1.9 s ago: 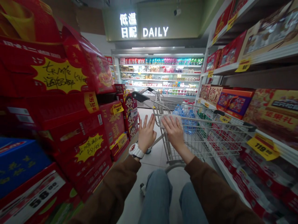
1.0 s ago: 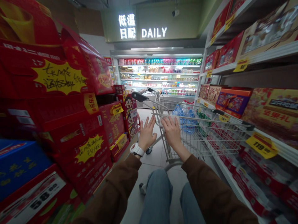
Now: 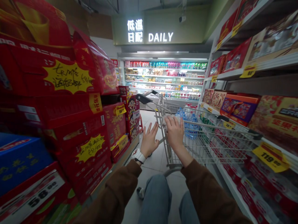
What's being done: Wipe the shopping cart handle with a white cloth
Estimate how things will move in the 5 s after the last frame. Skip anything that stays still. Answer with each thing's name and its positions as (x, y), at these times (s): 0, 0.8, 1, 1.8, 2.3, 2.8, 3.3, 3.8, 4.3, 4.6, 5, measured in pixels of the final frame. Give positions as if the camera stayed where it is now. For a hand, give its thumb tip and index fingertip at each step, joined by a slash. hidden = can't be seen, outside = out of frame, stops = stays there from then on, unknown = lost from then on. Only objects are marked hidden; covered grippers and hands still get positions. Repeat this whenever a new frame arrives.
white cloth: (173, 121) (175, 142) (176, 141) (174, 133) (175, 143) (182, 136) (192, 121) (194, 121) (191, 121) (198, 121) (199, 129)
left hand: (156, 140)/(158, 124) (159, 147)/(162, 132) (161, 150)/(164, 134) (162, 152)/(165, 138) (163, 148)/(166, 135) (166, 137)/(169, 124) (167, 136)/(168, 124) (171, 135)/(171, 125) (182, 136)/(181, 126) (187, 143)/(190, 130) (172, 130)/(176, 116)
right hand: (169, 125)/(164, 117) (174, 149)/(168, 142) (176, 148)/(169, 140) (171, 138)/(166, 131) (176, 150)/(169, 143) (184, 143)/(174, 135) (195, 129)/(188, 116) (198, 127)/(191, 117) (195, 128)/(188, 117) (201, 129)/(197, 114) (204, 137)/(195, 122)

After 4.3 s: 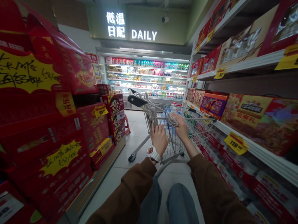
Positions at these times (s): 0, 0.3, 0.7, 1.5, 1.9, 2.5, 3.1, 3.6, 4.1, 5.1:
metal shopping cart: (172, 132) (172, 131) (174, 133) (173, 134) (174, 134) (173, 134) (174, 130) (173, 128) (180, 124) (184, 123)
white cloth: (173, 119) (179, 119) (180, 126) (162, 107) (156, 105) (176, 120) (181, 136) (190, 130) (213, 104) (247, 105)
left hand: (165, 134)/(164, 124) (169, 140)/(172, 128) (155, 129)/(157, 115) (140, 115)/(146, 96) (141, 117)/(148, 97) (148, 116)/(149, 97) (159, 116)/(158, 96) (179, 118)/(183, 98) (170, 111)/(172, 94) (187, 107)/(188, 98)
right hand: (177, 125)/(171, 115) (182, 126)/(177, 112) (185, 133)/(176, 120) (165, 116)/(154, 111) (159, 113)/(148, 107) (180, 129)/(172, 119) (187, 144)/(178, 133) (195, 139)/(186, 126) (214, 117)/(208, 100) (238, 115)/(236, 98)

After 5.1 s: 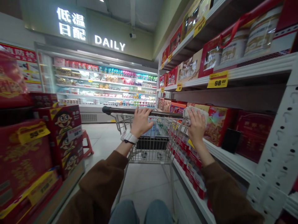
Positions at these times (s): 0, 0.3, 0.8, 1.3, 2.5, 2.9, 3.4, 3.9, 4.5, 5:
metal shopping cart: (150, 137) (147, 139) (141, 141) (136, 144) (137, 138) (134, 140) (137, 140) (137, 140) (137, 140) (134, 140)
white cloth: (195, 115) (173, 114) (166, 115) (130, 115) (164, 112) (134, 123) (137, 149) (142, 159) (147, 168) (176, 133)
left hand: (152, 120)/(153, 111) (153, 122)/(157, 112) (112, 124)/(114, 110) (105, 127)/(106, 111) (104, 127)/(104, 110) (116, 131)/(119, 113) (135, 149)/(130, 149) (138, 159)/(136, 157) (139, 168)/(143, 160) (122, 126)/(129, 121)
right hand: (191, 122)/(188, 110) (174, 124)/(166, 111) (167, 125)/(162, 110) (128, 124)/(121, 108) (161, 117)/(157, 106) (139, 131)/(127, 119) (148, 142)/(154, 139) (150, 142)/(154, 148) (144, 170)/(149, 158) (174, 136)/(178, 130)

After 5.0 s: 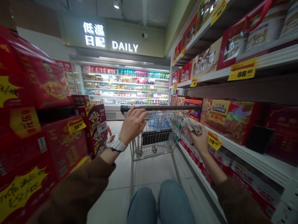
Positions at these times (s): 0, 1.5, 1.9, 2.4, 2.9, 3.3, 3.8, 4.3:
metal shopping cart: (155, 131) (154, 124) (155, 126) (153, 130) (153, 132) stops
white cloth: (192, 127) (179, 103) (196, 109) (193, 109) (185, 109) (187, 108) (190, 108) (190, 108)
left hand: (143, 119)/(148, 115) (150, 102)/(149, 107) (152, 103)/(151, 108) (147, 104)/(146, 111) (146, 105)/(146, 111) (149, 105)/(149, 110) (127, 105)/(129, 110) (128, 106)/(130, 107)
right hand: (190, 130)/(194, 124) (180, 108)/(179, 102) (194, 114)/(201, 105) (186, 118)/(191, 104) (185, 116)/(182, 103) (188, 116)/(185, 103) (189, 116)/(187, 104) (189, 115)/(188, 104)

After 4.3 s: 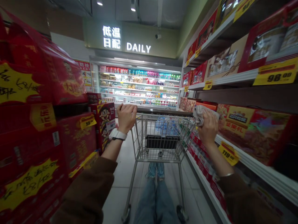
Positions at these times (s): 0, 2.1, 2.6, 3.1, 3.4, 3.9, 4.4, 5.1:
white cloth: (204, 115) hidden hidden (233, 108) (202, 113) (182, 112) (178, 112) (193, 114)

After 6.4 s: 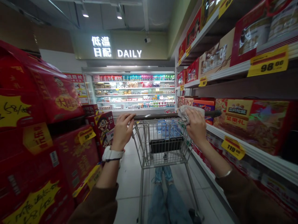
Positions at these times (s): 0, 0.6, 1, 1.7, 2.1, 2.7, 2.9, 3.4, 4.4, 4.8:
metal shopping cart: (165, 140) (164, 141) (166, 140) (166, 139) (167, 139) (163, 140) (159, 140) (149, 139) (146, 142) (144, 144)
white cloth: (189, 114) (174, 115) (136, 119) (209, 113) (210, 110) (178, 113) (168, 119) (184, 119) (203, 118) (204, 120)
left hand: (133, 119)/(136, 114) (125, 120)/(127, 115) (116, 119)/(125, 115) (120, 119)/(128, 115) (129, 118)/(135, 116) (147, 122)/(145, 117) (154, 125)/(151, 116) (178, 135)/(174, 115) (167, 136)/(168, 127) (173, 140)/(174, 130)
right hand: (189, 122)/(183, 109) (175, 123)/(169, 109) (134, 125)/(126, 115) (209, 123)/(207, 108) (210, 118)/(206, 105) (183, 123)/(175, 108) (174, 128)/(165, 113) (187, 126)/(184, 111) (202, 127)/(196, 116) (206, 128)/(198, 117)

